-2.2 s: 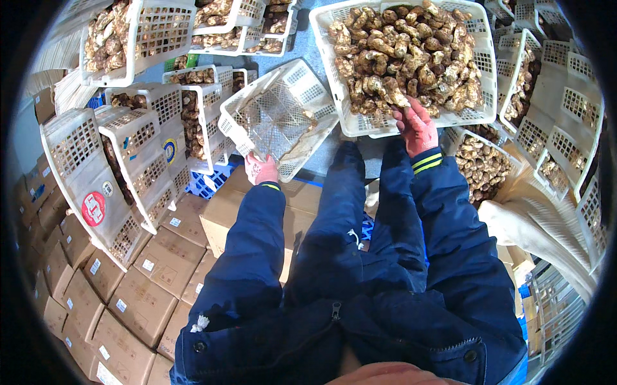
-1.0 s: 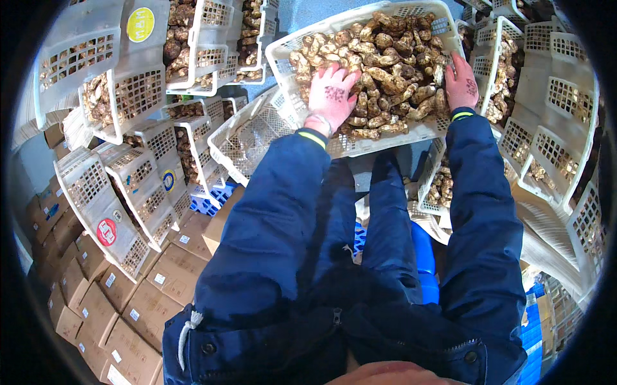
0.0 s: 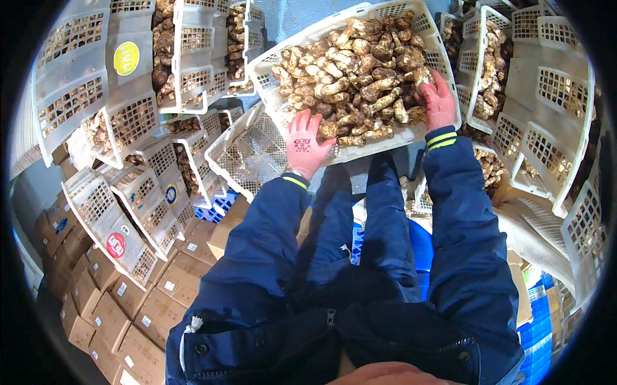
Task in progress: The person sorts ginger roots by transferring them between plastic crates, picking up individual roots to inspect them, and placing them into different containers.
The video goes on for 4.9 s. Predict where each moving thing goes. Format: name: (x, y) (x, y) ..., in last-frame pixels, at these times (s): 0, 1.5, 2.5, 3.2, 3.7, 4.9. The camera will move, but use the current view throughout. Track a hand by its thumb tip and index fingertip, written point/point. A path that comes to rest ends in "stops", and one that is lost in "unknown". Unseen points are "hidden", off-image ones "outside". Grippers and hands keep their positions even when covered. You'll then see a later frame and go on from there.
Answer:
knobby brown root: hidden (279, 152) (236, 180) (195, 111) hidden hidden
left hand: (331, 136)/(321, 116) (261, 155)/(269, 137) (245, 208)/(251, 200) (211, 273)/(206, 269) (169, 244)/(160, 240) (215, 215)/(198, 213)
right hand: (424, 85)/(429, 72) (293, 172)/(293, 128) (240, 190)/(235, 174) (196, 116)/(196, 110) (166, 126)/(169, 119) (323, 166)/(324, 164)

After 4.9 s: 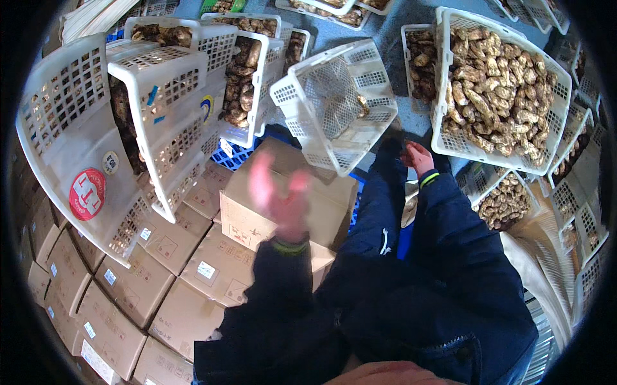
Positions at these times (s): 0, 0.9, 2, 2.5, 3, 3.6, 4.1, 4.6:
empty white plastic crate: (335, 104) (326, 165) (413, 194) (401, 194) (393, 203) (398, 199) (393, 201) (390, 199)
thick pale root: hidden (390, 143) hidden hidden (454, 90) (453, 86) (480, 174) (463, 201)
left hand: (294, 172)/(269, 162) (270, 219)/(249, 205) (281, 253)/(259, 227) (296, 249)/(271, 224) (298, 252)/(275, 229) (301, 244)/(280, 225) (296, 236)/(279, 219) (298, 231)/(281, 217)
right hand: (409, 144)/(405, 141) (394, 154)/(402, 136) (448, 170)/(450, 167) (447, 136)/(452, 117) (447, 101)/(468, 97) (448, 97)/(460, 84) (500, 201)/(471, 155) (485, 221)/(443, 179)

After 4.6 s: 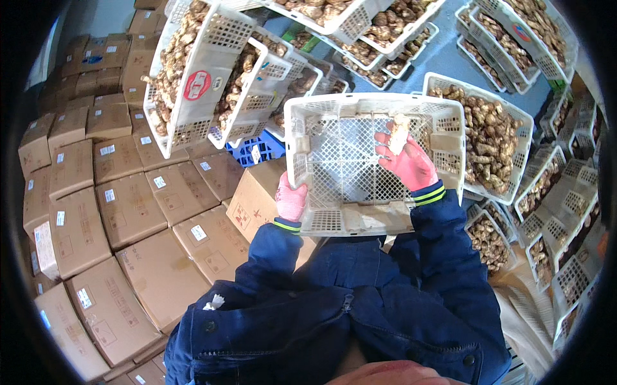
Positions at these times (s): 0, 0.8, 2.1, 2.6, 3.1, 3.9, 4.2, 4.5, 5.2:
empty white plastic crate: (368, 162) (320, 192) (360, 161) (426, 171) (410, 169) (384, 170) (365, 154) (326, 160) (321, 168)
thick pale root: (398, 135) (338, 63) hidden hidden hidden hidden hidden hidden hidden
left hand: (304, 186)/(297, 171) (273, 230)/(263, 222) (238, 185)/(246, 156) (245, 131)/(266, 70) (235, 150)/(234, 94) (237, 127)/(250, 113) (243, 166)/(243, 164) (255, 197)/(249, 199) (257, 203)/(245, 207)
right hand: (410, 142)/(389, 127) (340, 74)/(346, 67) (440, 211)/(445, 202) (467, 222)/(459, 215) (456, 214)/(450, 206) (441, 218)/(435, 211) (438, 190)/(441, 178) (453, 150)/(452, 139) (514, 145)/(518, 139)

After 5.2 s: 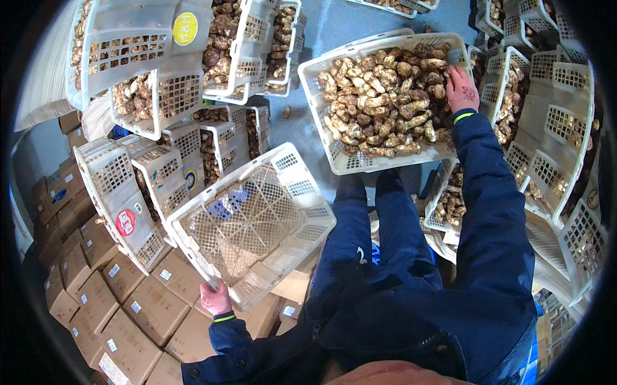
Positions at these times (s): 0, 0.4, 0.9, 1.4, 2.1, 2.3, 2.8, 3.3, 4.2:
empty white plastic crate: (251, 226) (245, 223) (274, 195) (306, 210) (433, 141) (463, 96) stops
white plastic crate of roots: (449, 199) (449, 199) (449, 199) (449, 199) (449, 199) (449, 199) (449, 199) (506, 238) (524, 289)
left hand: (220, 280)/(214, 287) (199, 295)/(192, 296) (188, 303)/(176, 292) (204, 293)/(190, 282) (359, 70)/(362, 42) (397, 213)/(406, 196) (419, 237)/(421, 227) (428, 197)/(423, 185) (464, 279)/(458, 275)
right hand: (450, 78)/(452, 68) (430, 96)/(435, 77) (429, 97)/(433, 78) (421, 133)/(419, 127) (403, 208)/(406, 202) (411, 218)/(406, 209) (475, 208)/(475, 205) (492, 227)/(495, 225) (502, 254)/(499, 248)

